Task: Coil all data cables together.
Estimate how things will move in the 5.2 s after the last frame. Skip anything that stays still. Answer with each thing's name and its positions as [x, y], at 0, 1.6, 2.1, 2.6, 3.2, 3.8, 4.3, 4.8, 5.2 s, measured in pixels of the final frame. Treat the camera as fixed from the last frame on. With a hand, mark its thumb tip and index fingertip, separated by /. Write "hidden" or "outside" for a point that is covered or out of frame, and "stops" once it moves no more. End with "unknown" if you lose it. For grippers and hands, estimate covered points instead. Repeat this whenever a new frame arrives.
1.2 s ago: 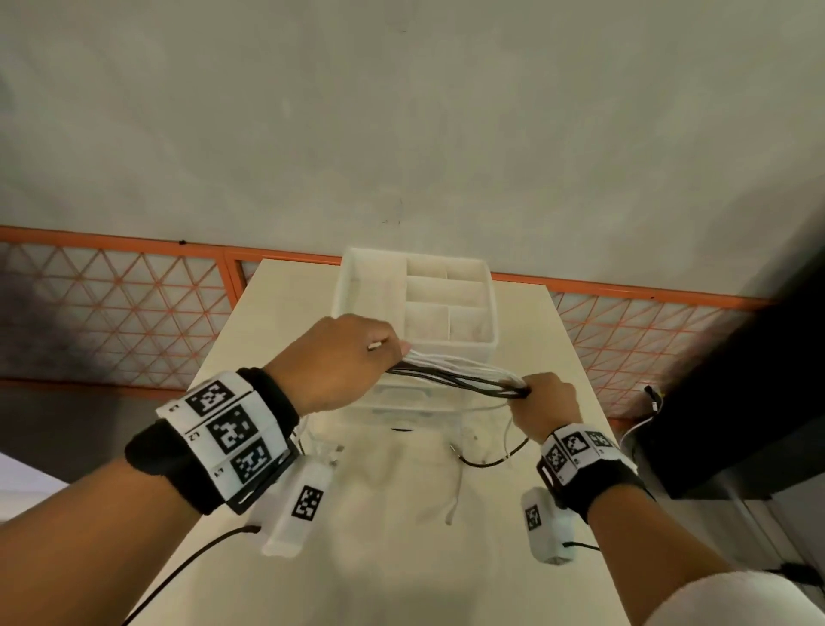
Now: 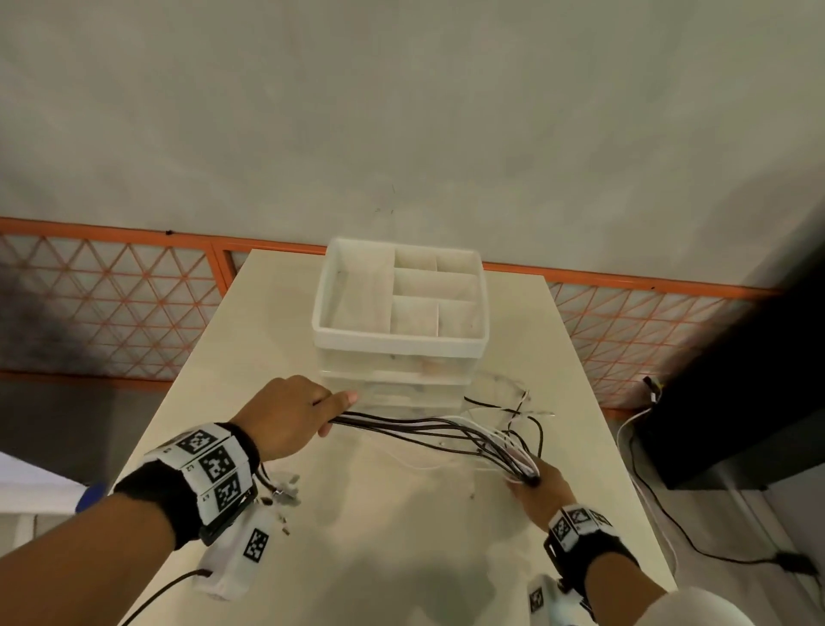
bundle of black and white data cables: [438, 431] [453, 377] [439, 455] [397, 361] [410, 375] [414, 400] stops
left hand: [356, 389]/[318, 435] [375, 363]/[339, 408] [387, 397]/[351, 438] [360, 399]/[351, 421] [337, 338]/[377, 373] [366, 354]/[379, 371] [381, 353]/[388, 377] [378, 351]/[386, 371] [384, 362]/[387, 381]
right hand: [505, 485]/[508, 464] [523, 354]/[513, 344] [461, 499]/[465, 426] [418, 366]/[421, 384] [426, 388]/[400, 363] [394, 404]/[392, 388] [395, 411]/[388, 377] [410, 395]/[400, 383] [394, 398]/[404, 363]

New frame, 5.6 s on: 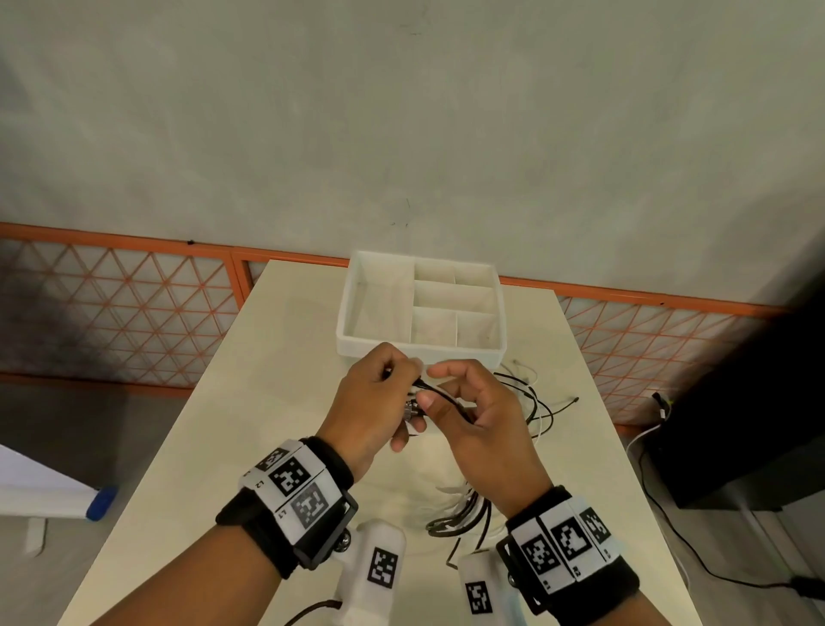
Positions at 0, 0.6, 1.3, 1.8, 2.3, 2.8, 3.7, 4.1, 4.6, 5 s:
bundle of black and white data cables: [445, 404] [439, 415] [426, 427] [430, 382] [431, 317] [380, 390] [379, 354] [419, 384] [413, 372] [410, 382]
left hand: [418, 363]/[412, 386] [419, 364]/[425, 400] [406, 344]/[401, 371] [409, 347]/[386, 408] [398, 293]/[423, 357] [421, 314]/[421, 370] [422, 294]/[419, 340] [444, 422]/[426, 395] [432, 375]/[422, 404] [457, 336]/[454, 385]
right hand: [424, 393]/[424, 377] [414, 413]/[414, 397] [427, 437]/[449, 453] [478, 382]/[457, 379] [467, 346]/[471, 313] [450, 373]/[424, 335] [392, 450]/[391, 422] [478, 388]/[490, 404] [462, 361]/[461, 357] [454, 363]/[439, 349]

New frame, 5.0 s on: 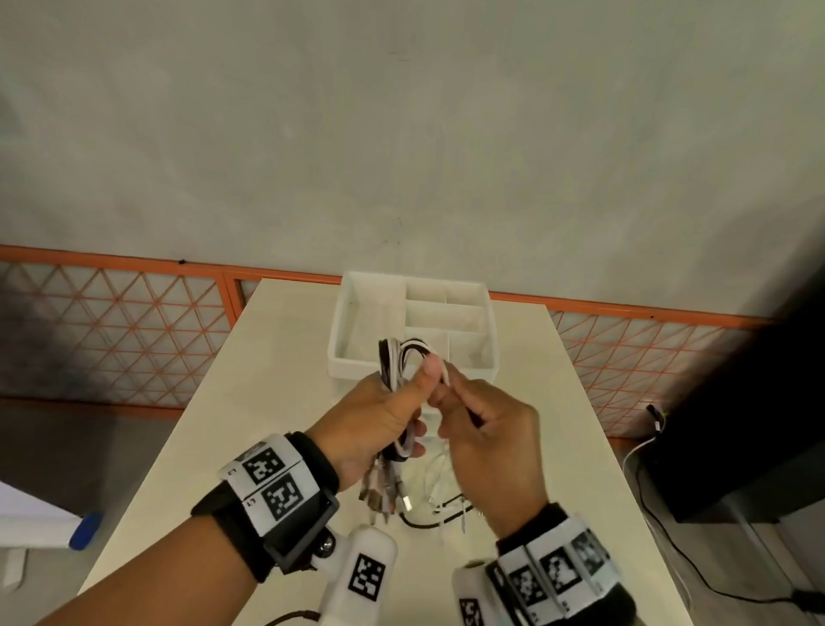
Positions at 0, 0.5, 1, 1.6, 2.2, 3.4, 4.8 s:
bundle of black and white data cables: [401, 407] [401, 432] [379, 394] [427, 427] [380, 419] [361, 404] [390, 422]
left hand: [446, 362]/[445, 409] [426, 413]/[431, 429] [417, 351]/[421, 381] [462, 451]/[445, 441] [417, 378]/[414, 396] [382, 347]/[387, 366] [425, 367]/[438, 390]
right hand: [445, 387]/[430, 373] [429, 401]/[409, 329] [375, 473]/[386, 376] [478, 421]/[475, 427] [450, 371]/[436, 356] [390, 427]/[398, 356] [428, 390]/[410, 398]

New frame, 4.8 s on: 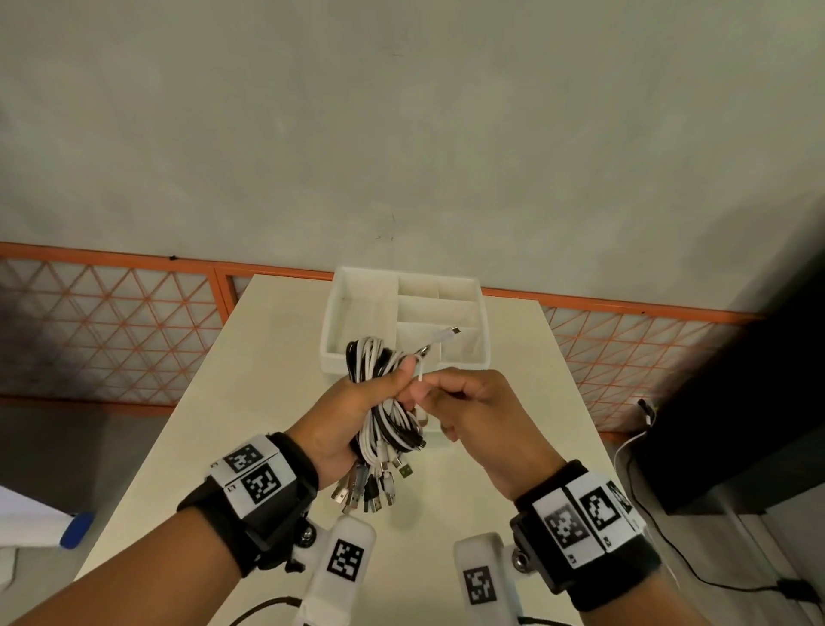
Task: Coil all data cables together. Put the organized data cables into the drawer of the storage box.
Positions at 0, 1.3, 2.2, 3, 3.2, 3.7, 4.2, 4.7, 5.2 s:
bundle of black and white data cables: [382, 416] [386, 424] [401, 391] [393, 418] [389, 418] [386, 454] [415, 417] [421, 433] [387, 430]
clear plastic storage box drawer: [425, 432] [425, 432] [425, 432] [425, 432] [425, 432] [425, 432] [374, 410] [379, 429] [364, 434]
left hand: [416, 361]/[429, 384] [416, 423]/[421, 417] [426, 407]/[437, 390] [400, 430]/[393, 406] [392, 412]/[387, 403] [392, 451]/[387, 443] [396, 430]/[397, 424] [410, 475]/[407, 483] [365, 491]/[363, 470]
right hand: [419, 384]/[401, 392] [413, 390]/[419, 379] [386, 446]/[395, 343] [371, 476]/[389, 364] [387, 464]/[387, 371] [384, 493]/[380, 412] [414, 457]/[416, 384] [425, 479]/[420, 405] [402, 470]/[383, 399]

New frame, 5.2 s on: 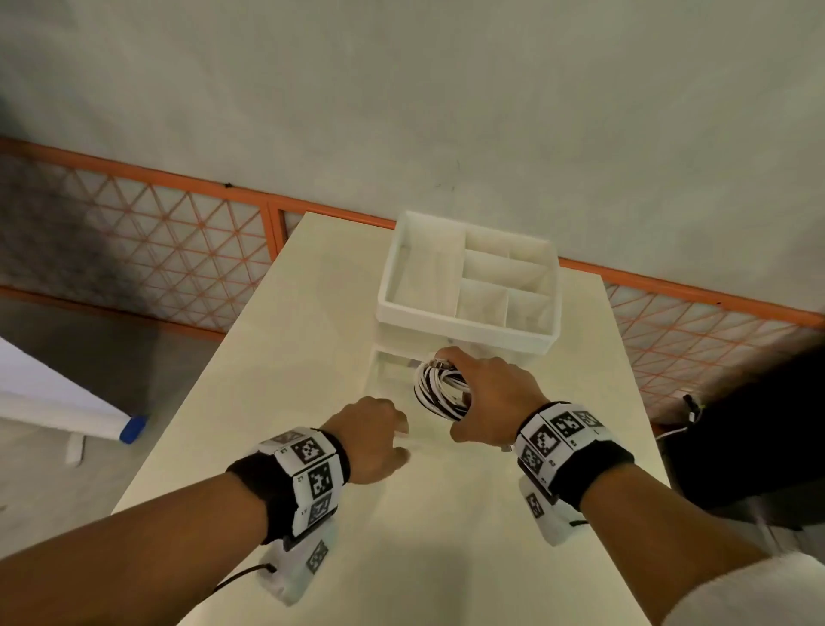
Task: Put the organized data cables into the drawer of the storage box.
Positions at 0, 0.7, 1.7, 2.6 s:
bundle of black and white data cables: [441, 390] [433, 404] [447, 401] [431, 370]
clear plastic storage box drawer: [412, 390] [438, 398] [438, 398] [433, 381]
left hand: [410, 446]/[407, 425] [433, 419]/[426, 401] [429, 406]/[441, 378] [404, 431]/[404, 403]
right hand: [450, 433]/[436, 357] [426, 437]/[421, 369] [429, 431]/[432, 398] [476, 417]/[458, 403]

